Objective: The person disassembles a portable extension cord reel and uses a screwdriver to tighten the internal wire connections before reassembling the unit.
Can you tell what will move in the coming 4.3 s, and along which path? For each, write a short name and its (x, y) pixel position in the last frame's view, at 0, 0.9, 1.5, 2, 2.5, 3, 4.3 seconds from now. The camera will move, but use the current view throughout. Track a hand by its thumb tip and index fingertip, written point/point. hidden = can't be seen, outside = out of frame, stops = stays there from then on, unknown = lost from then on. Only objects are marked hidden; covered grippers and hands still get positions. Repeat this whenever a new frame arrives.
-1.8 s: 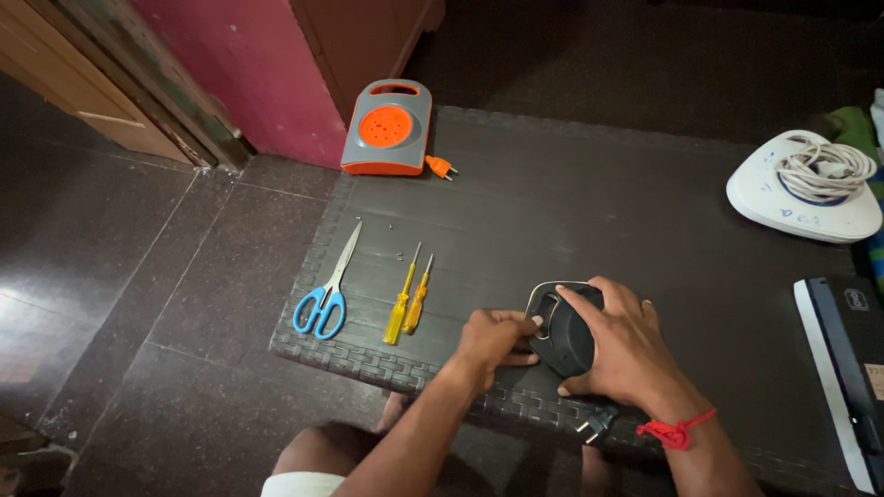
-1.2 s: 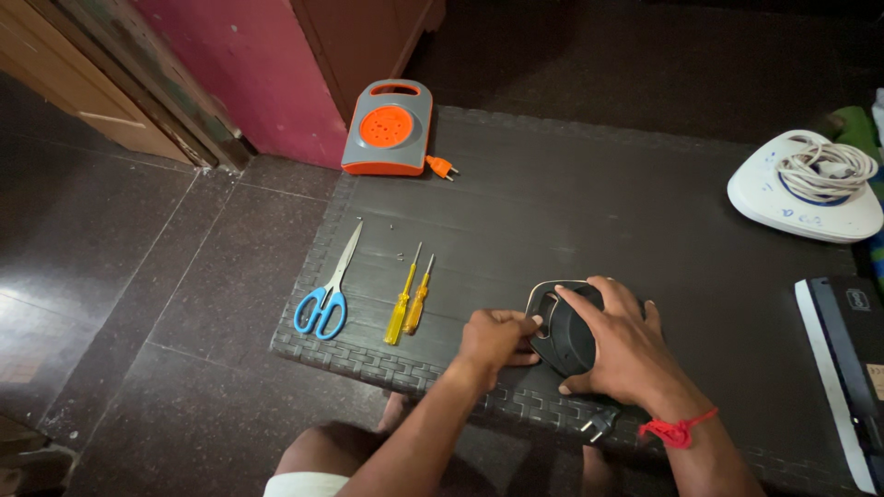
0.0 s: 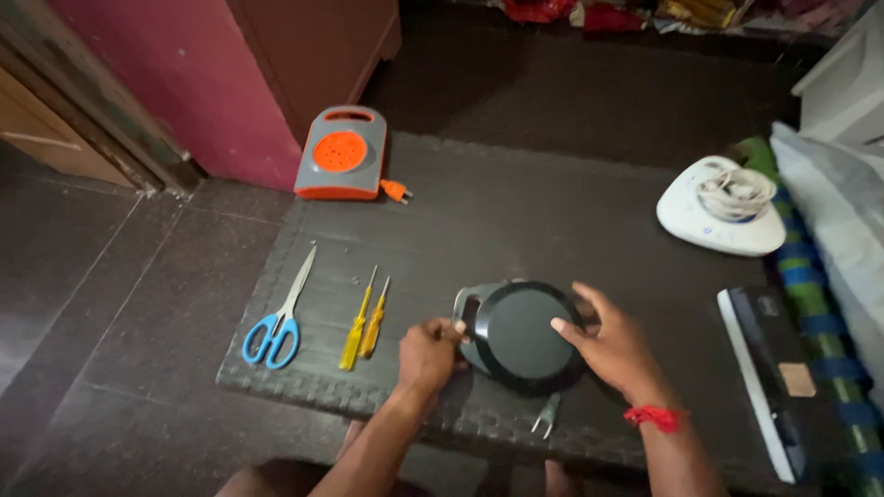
black extension cord reel: (522, 334) (501, 326) (512, 321) (508, 321) (506, 323) (502, 321) (495, 314)
left hand: (456, 326)/(464, 330) (488, 384)/(488, 298) (501, 371)/(485, 294) (500, 375)/(488, 298) (510, 373)/(473, 287) (493, 369)/(450, 273) (440, 327)/(452, 294)
right hand: (552, 323)/(568, 290) (557, 354)/(555, 350) (525, 376)/(526, 378) (571, 352)/(562, 353) (493, 375)/(515, 273) (493, 382)/(508, 277) (495, 372)/(501, 270)

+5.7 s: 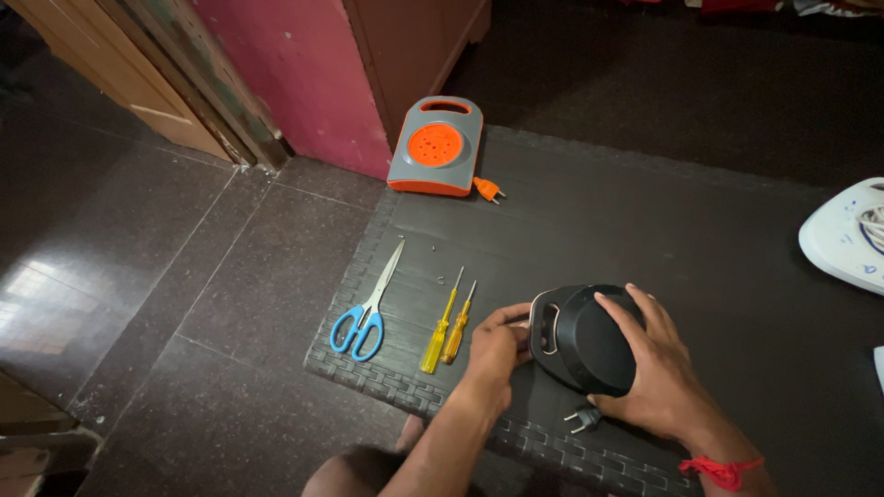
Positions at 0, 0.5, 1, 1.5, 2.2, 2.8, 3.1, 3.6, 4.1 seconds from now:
black extension cord reel: (591, 340) (591, 341) (591, 337) (620, 352) stops
short amber screwdriver: (460, 326) (460, 326) (460, 326) (468, 327) (478, 328) (485, 315) (493, 312) stops
left hand: (527, 327)/(535, 307) (537, 335)/(534, 309) (534, 337)/(528, 310) (478, 280)/(475, 278) (424, 282)/(427, 279) (442, 283)/(437, 276) (433, 279)/(439, 278) (437, 268)/(432, 264) (401, 251)/(402, 239)
right hand: (588, 407)/(597, 293) (588, 406)/(596, 295) (575, 381)/(587, 296) (534, 317)/(527, 301) (473, 342)/(474, 328) (484, 328)/(489, 306) (495, 324)/(499, 303) (494, 320)/(496, 298) (496, 317)/(495, 297)

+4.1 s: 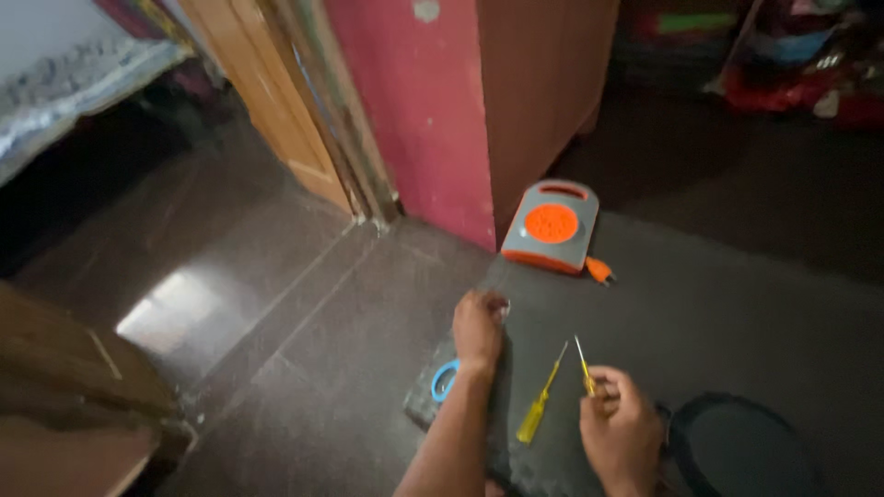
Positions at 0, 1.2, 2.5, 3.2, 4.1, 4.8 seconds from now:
black extension cord reel: (739, 447) (739, 447) (701, 443) (735, 449) (741, 459) (739, 464)
short amber screwdriver: (590, 382) (701, 390) (708, 402) (673, 406) (678, 406) (678, 412)
left hand: (500, 312)/(502, 301) (634, 414)/(639, 407) (648, 428)/(615, 420) (660, 426)/(653, 417) (671, 437)/(658, 427) (656, 429)/(656, 422)
right hand: (595, 392)/(594, 371) (684, 397)/(672, 379) (690, 406)/(690, 405) (670, 410)/(676, 402) (676, 420)/(681, 413) (679, 418)/(680, 406)

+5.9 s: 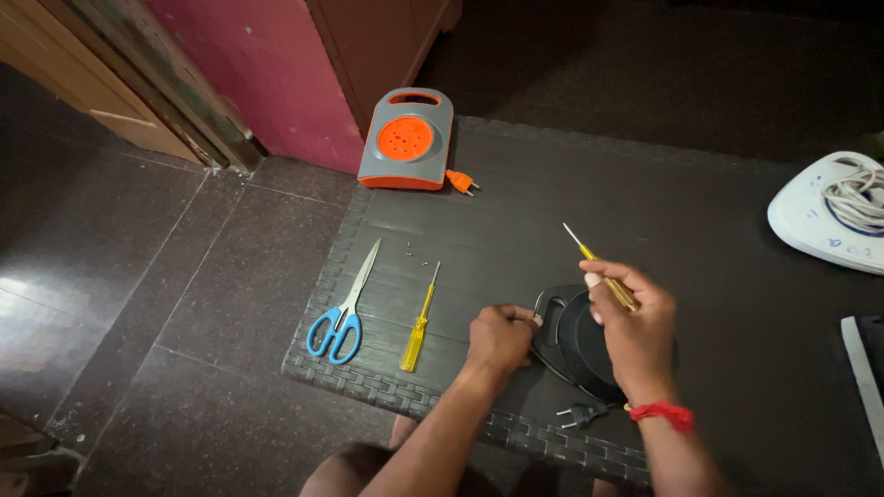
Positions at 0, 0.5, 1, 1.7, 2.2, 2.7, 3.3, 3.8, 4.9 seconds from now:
black extension cord reel: (591, 342) (591, 340) (610, 341) (612, 341) (616, 338) (611, 341) (595, 340) (592, 346) (592, 347)
short amber screwdriver: (604, 272) (612, 288) (558, 307) (552, 304) (543, 302) (554, 302) (589, 272) (578, 282) (575, 282)
right hand: (587, 284)/(582, 261) (614, 270)/(594, 284) (539, 315)/(559, 319) (543, 313)/(556, 315) (542, 314)/(554, 315) (539, 306)/(554, 307) (586, 284)/(587, 261) (578, 283)/(591, 251) (571, 285)/(585, 259)

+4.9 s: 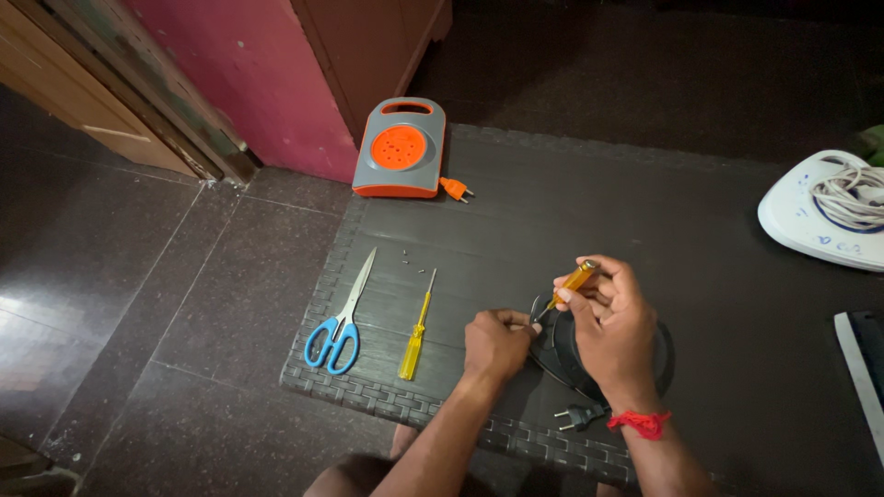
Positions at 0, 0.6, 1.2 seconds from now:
black extension cord reel: (588, 349) (609, 347) (608, 345)
short amber screwdriver: (569, 286) (561, 297) (547, 309)
right hand: (565, 288)/(578, 262) (545, 294)/(548, 255) (548, 295)/(542, 270)

